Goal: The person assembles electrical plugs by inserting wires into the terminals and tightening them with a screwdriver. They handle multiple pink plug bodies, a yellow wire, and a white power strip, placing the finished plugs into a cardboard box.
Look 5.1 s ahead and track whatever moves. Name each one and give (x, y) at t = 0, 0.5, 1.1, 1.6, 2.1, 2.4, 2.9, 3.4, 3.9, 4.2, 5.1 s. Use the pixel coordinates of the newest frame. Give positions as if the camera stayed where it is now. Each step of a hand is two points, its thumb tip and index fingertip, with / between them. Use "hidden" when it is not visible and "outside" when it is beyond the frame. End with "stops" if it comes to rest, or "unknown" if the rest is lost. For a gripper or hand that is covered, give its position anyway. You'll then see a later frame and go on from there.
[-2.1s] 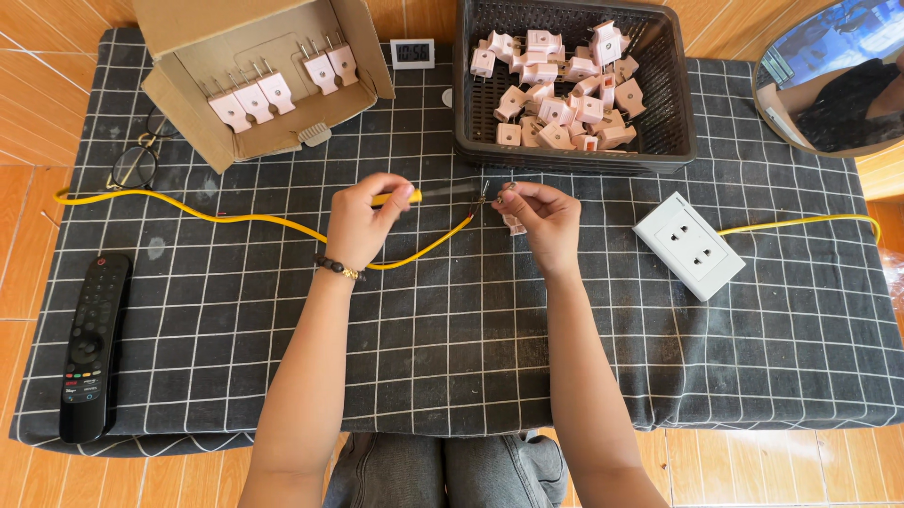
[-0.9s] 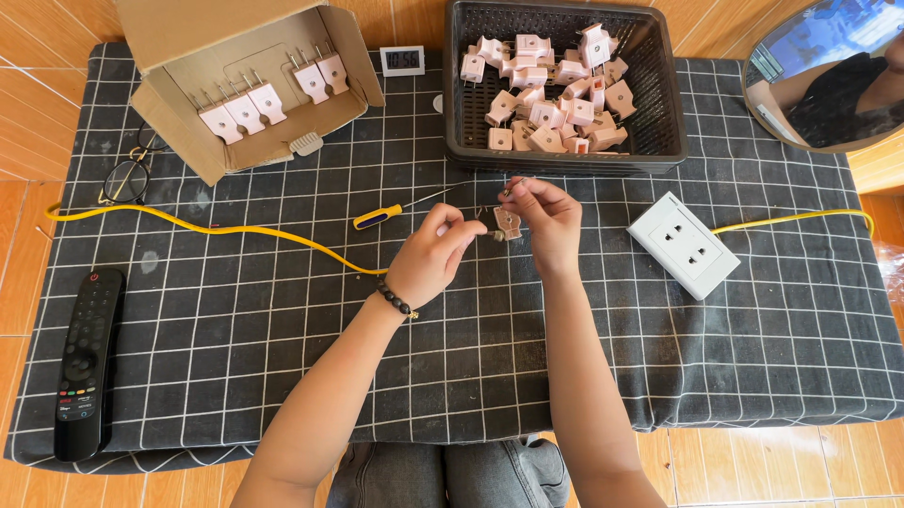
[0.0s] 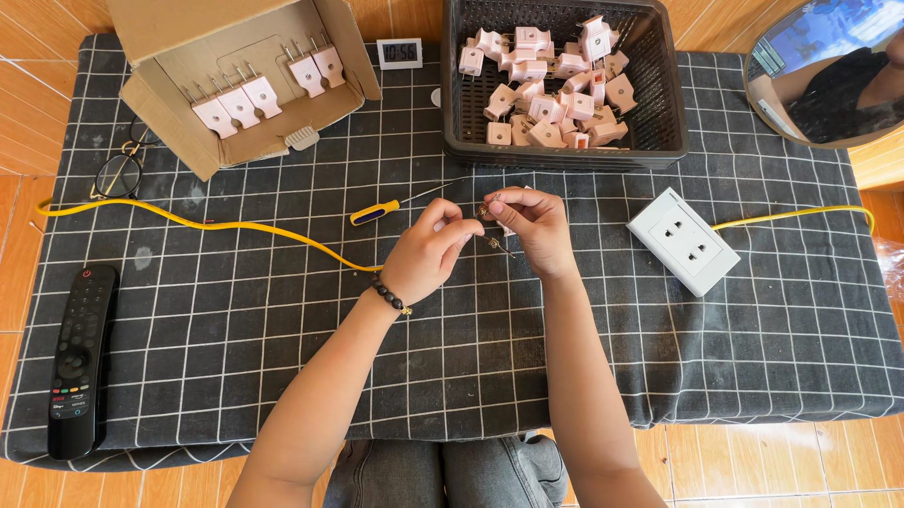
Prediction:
yellow-handled screwdriver: (395, 205) (395, 205) (415, 197) (418, 209) (416, 208) (417, 206) (417, 202) (412, 206) (409, 212) (412, 206) (406, 214)
yellow wire: (249, 226) (246, 225) (262, 218) (260, 219) (262, 218) (263, 216) (266, 219) (258, 221) (257, 221) (255, 220) (247, 217)
metal plug prong: (484, 212) (478, 209) (499, 197) (499, 197) (499, 196) (499, 195) (488, 197) stops
left hand: (464, 233)/(479, 234) (466, 240)/(480, 240) (404, 202)/(415, 186) (420, 215)/(419, 202) (418, 211)/(419, 201) (419, 208)/(420, 198) (419, 197)/(407, 193) (407, 208)/(413, 197) (396, 203)/(397, 172) (408, 211)/(410, 187) (405, 223)/(411, 205)
right hand: (491, 205)/(490, 202) (484, 198)/(479, 197) (508, 187)/(502, 182) (507, 188)/(504, 181) (504, 189)/(501, 182) (501, 188)/(500, 183) (491, 193)/(490, 190) (488, 194)/(487, 191) (488, 194)/(487, 189) (487, 195)/(486, 190) (497, 195)/(491, 188)

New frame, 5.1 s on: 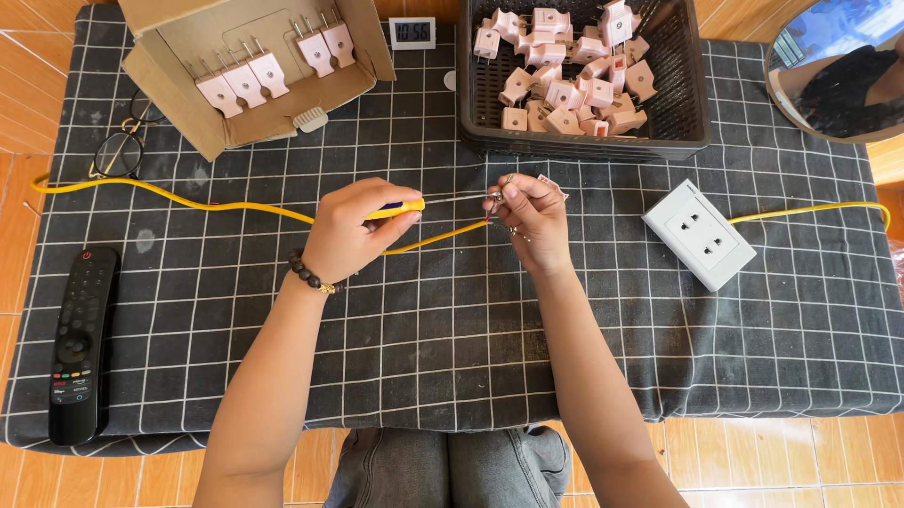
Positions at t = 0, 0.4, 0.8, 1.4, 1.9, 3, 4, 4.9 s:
yellow-handled screwdriver: (417, 205) (415, 205) (412, 206) (407, 207) (423, 209) (394, 194) stops
metal plug prong: (499, 193) (497, 193) (495, 193) (486, 196) (491, 195) (473, 162) (479, 162) (471, 170)
pink plug shell half: (549, 186) (549, 186) (549, 186) (549, 186) (549, 186) hidden (538, 179) (485, 188)
left hand: (415, 214)/(422, 196) (408, 212)/(420, 198) (406, 213)/(418, 204) (400, 195)/(407, 201) (422, 213)/(424, 214) (445, 231)/(452, 215) (446, 229)/(459, 207) (457, 235)/(471, 210)
right hand: (508, 187)/(502, 179) (505, 188)/(501, 179) (501, 188)/(497, 179) (485, 190)/(485, 183) (495, 185)/(492, 180) (524, 172)/(516, 166) (532, 179)/(538, 176) (478, 192)/(465, 178)

